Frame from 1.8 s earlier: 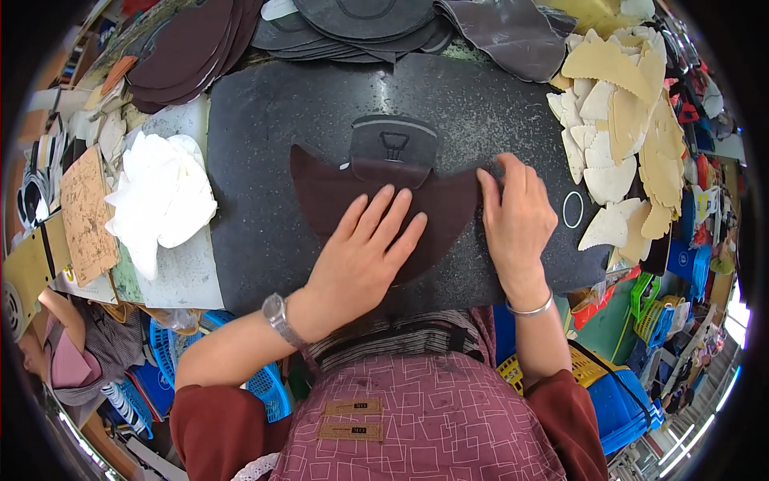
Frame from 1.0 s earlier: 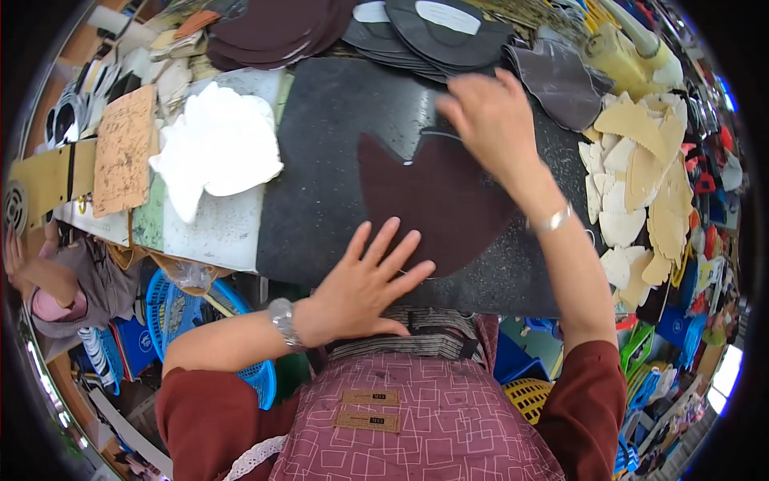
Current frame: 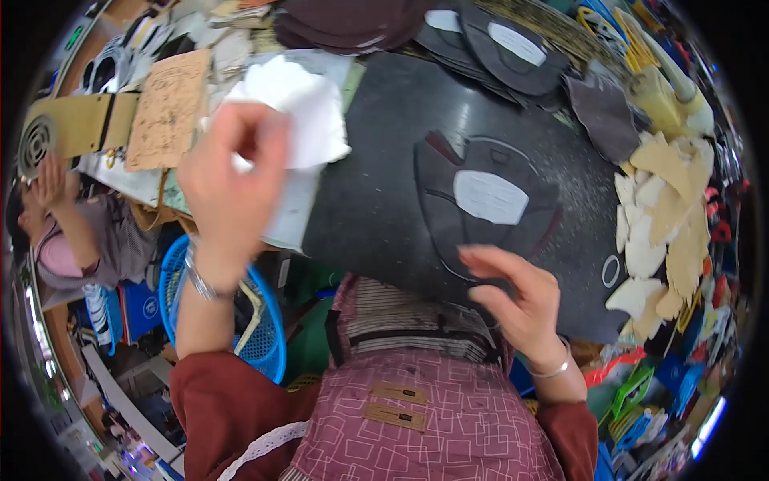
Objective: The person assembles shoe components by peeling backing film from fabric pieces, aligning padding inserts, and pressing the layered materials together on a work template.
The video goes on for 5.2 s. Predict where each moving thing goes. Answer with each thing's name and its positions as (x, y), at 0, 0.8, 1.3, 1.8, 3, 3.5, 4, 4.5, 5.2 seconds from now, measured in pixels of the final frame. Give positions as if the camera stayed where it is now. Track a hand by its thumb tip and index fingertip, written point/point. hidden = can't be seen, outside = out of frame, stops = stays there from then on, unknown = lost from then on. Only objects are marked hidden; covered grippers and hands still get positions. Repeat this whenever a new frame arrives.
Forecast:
white crescent padding insert: (294, 124) (470, 238) (467, 239) (498, 252) (471, 258) stops
maroon fabric piece: (603, 114) (603, 114) (603, 114) (613, 116) (515, 320) (517, 285) (494, 300) (517, 294) (543, 242)
left hand: (289, 131)/(274, 117) (434, 227)/(426, 163) (475, 324)/(500, 249) (503, 284)/(512, 211) (495, 311)/(503, 282) (490, 273)/(503, 255) (483, 282)/(488, 274) (467, 313)/(499, 262) (507, 231)/(511, 210)
right hand: (463, 301)/(475, 246) (508, 238)/(508, 244) (549, 214)/(565, 228) (626, 133)/(623, 137) (498, 291)/(498, 308) (479, 295)/(478, 298) (482, 293)/(494, 299) (514, 296)/(516, 291) (541, 228)/(552, 214)

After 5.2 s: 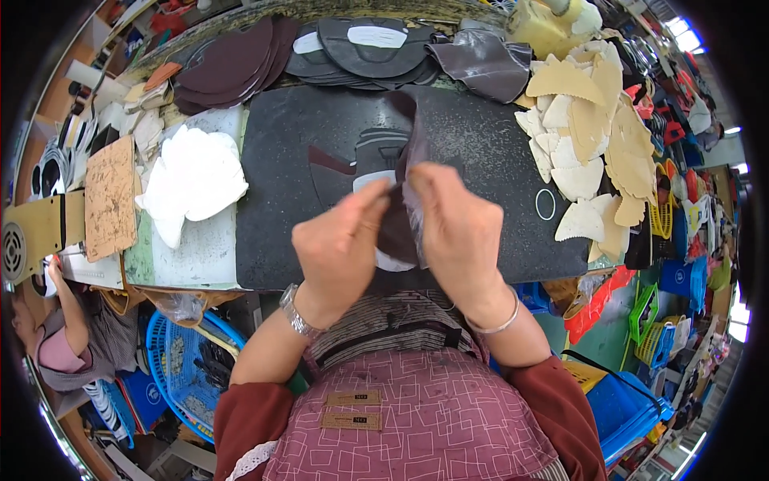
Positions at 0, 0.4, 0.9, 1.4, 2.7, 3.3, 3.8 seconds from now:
maroon fabric piece: (406, 198) (398, 163) (446, 171) (445, 266) (392, 261) (390, 217) (386, 211)
clear backing film: (415, 204) (409, 205) (519, 279) hidden hidden hidden hidden
left hand: (384, 204)/(381, 185) (361, 134)/(373, 146) (433, 113)/(422, 119) (443, 362)/(436, 335) (316, 246)/(317, 240) (325, 191)/(315, 200) (404, 259)/(423, 231)
right hand: (417, 190)/(422, 173) (423, 182)/(421, 159) (552, 292)/(539, 294) (521, 233)/(449, 222) (461, 260)/(467, 252) (456, 193)/(455, 196) (455, 184)/(466, 186)

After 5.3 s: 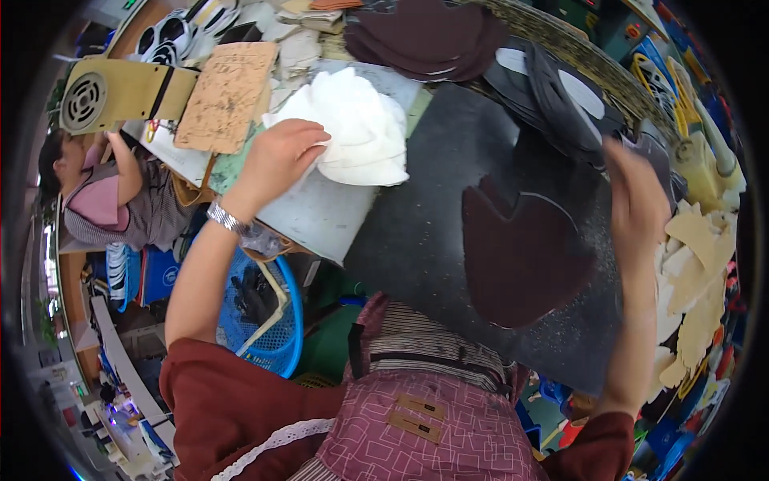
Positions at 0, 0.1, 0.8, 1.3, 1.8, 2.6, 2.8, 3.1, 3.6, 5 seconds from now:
dark grey shoe upper with white patch: (567, 106) (548, 216) (536, 247) stops
white crescent padding insert: (330, 138) (323, 142) (192, 94) (220, 51) (485, 182) (511, 260) (578, 330) (540, 317) (519, 294) (530, 293)
clear backing film: hidden hidden hidden hidden hidden (514, 408) (526, 417) (549, 392) hidden hidden
maroon fabric piece: hidden hidden hidden hidden (653, 188) (653, 188) (653, 188) (653, 188) (653, 188) (593, 297)
left hand: (316, 153)/(322, 138) (305, 153)/(310, 138) (148, 88)/(157, 82) (152, 34)/(159, 25) (433, 184)/(451, 175) (494, 192)/(493, 200) (548, 351)/(564, 330) (513, 283)/(496, 201) (469, 264)/(483, 208) (579, 345)/(602, 335)
right hand: (610, 166)/(608, 144) (557, 283)/(553, 252) (375, 161)/(370, 148) (334, 159)/(330, 145) (488, 207)/(504, 188) (522, 395)/(529, 386) (539, 383)/(570, 317) (572, 315)/(561, 298) (550, 284)/(549, 284) (603, 345)/(591, 342)

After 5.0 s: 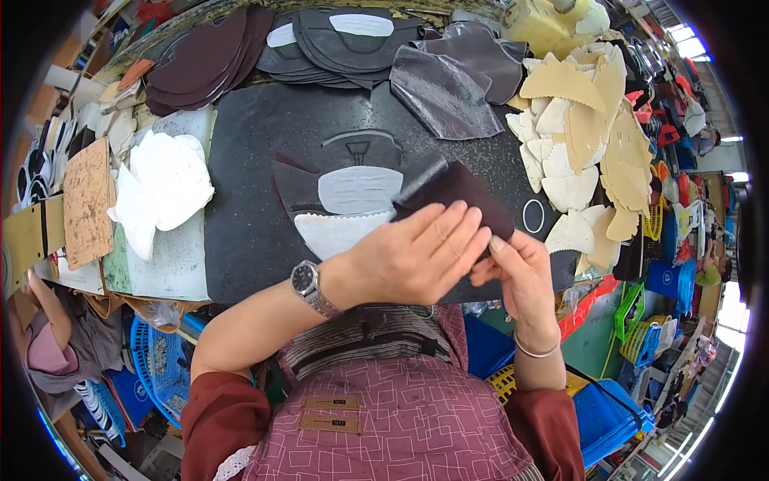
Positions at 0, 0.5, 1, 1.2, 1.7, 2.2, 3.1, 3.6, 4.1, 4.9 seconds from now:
maroon fabric piece: (457, 198) (457, 250) (412, 283) (399, 233) (419, 264) (436, 293) (379, 278) (373, 332) (365, 232) (351, 249)
clear backing film: hidden hidden hidden (391, 249) (494, 314) hidden hidden hidden hidden hidden
left hand: (454, 255)/(474, 230) (419, 289)/(425, 265) (390, 284)/(396, 243) (365, 236)/(373, 241) (401, 192)/(387, 221) (442, 407)/(446, 372) (273, 248)/(295, 243) (281, 303)/(280, 297) (286, 190)/(283, 199) (260, 206)/(258, 217)
right hand: (492, 238)/(478, 242) (414, 266)/(429, 280) (385, 295)/(403, 289) (369, 296)/(379, 296) (510, 326)/(519, 313) (505, 273)/(436, 263) (492, 259)/(440, 242) (457, 321)/(459, 310) (437, 203)/(436, 203) (451, 235)/(456, 235)

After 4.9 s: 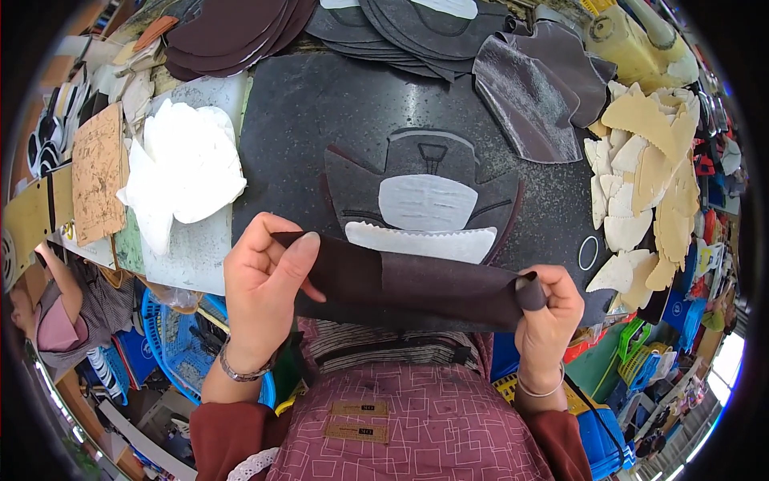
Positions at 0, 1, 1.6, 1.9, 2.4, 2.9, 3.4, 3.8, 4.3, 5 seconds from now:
maroon fabric piece: (415, 289) (411, 226) (424, 232) (409, 215) (318, 66) (219, 14) stops
maroon fabric piece: (525, 102) (525, 102) (525, 102) (525, 102) (525, 102) (525, 102) (525, 102) (525, 102) (525, 102) (553, 196)
dark grey shoe upper with white patch: (439, 22) (439, 22) (439, 22) (439, 22) (439, 22) (436, 10) (387, 43) (432, 229) stops
white crescent padding insert: hidden hidden hidden hidden hidden (162, 175) (157, 187) (341, 311) (425, 282) (424, 270)
left hand: (307, 225)/(303, 235) (430, 286)/(449, 268) (431, 265)/(451, 188) (318, 215)/(294, 164) (221, 69)/(236, 55) (150, 157)/(153, 140) (128, 164)/(120, 156) (394, 349)/(389, 335) (385, 260)/(348, 182) (419, 347)/(454, 280)
right hand: (518, 280)/(521, 278) (491, 211)/(488, 214) (445, 256)/(457, 194) (449, 266)/(479, 186) (509, 177)/(526, 136) (445, 50)/(451, 44) (451, 123)/(457, 120) (392, 346)/(405, 252) (470, 258)/(471, 259) (515, 241)/(535, 238)

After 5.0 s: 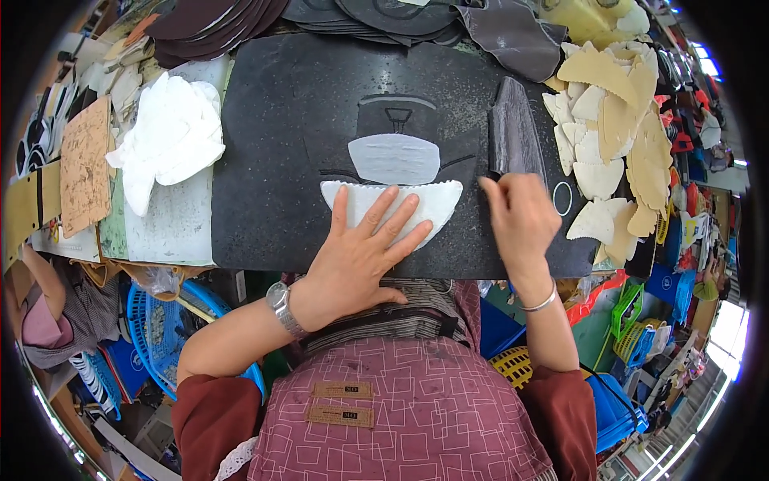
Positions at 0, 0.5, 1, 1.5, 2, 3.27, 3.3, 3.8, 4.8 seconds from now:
maroon fabric piece: (514, 135) (571, 184) (577, 275) (551, 252) (513, 251) (495, 155) (493, 143) (527, 228) (440, 257)
clear backing film: hidden hidden hidden hidden hidden (468, 166) (452, 168) (527, 297) hidden
left hand: (400, 303)/(427, 224) (557, 221)/(573, 122) (522, 267)/(543, 252) (490, 248)/(520, 230) (455, 281)/(461, 262) (441, 136)/(457, 141) (424, 117)/(449, 131) (533, 153)/(512, 155) (347, 220)/(384, 214)
right hand: (484, 185)/(504, 179) (576, 220)/(577, 204) (517, 262)/(510, 251) (485, 271)/(474, 272) (460, 267)/(464, 279) (496, 176)/(498, 160) (473, 179)/(472, 161) (554, 310)/(544, 303) (546, 239)/(479, 208)

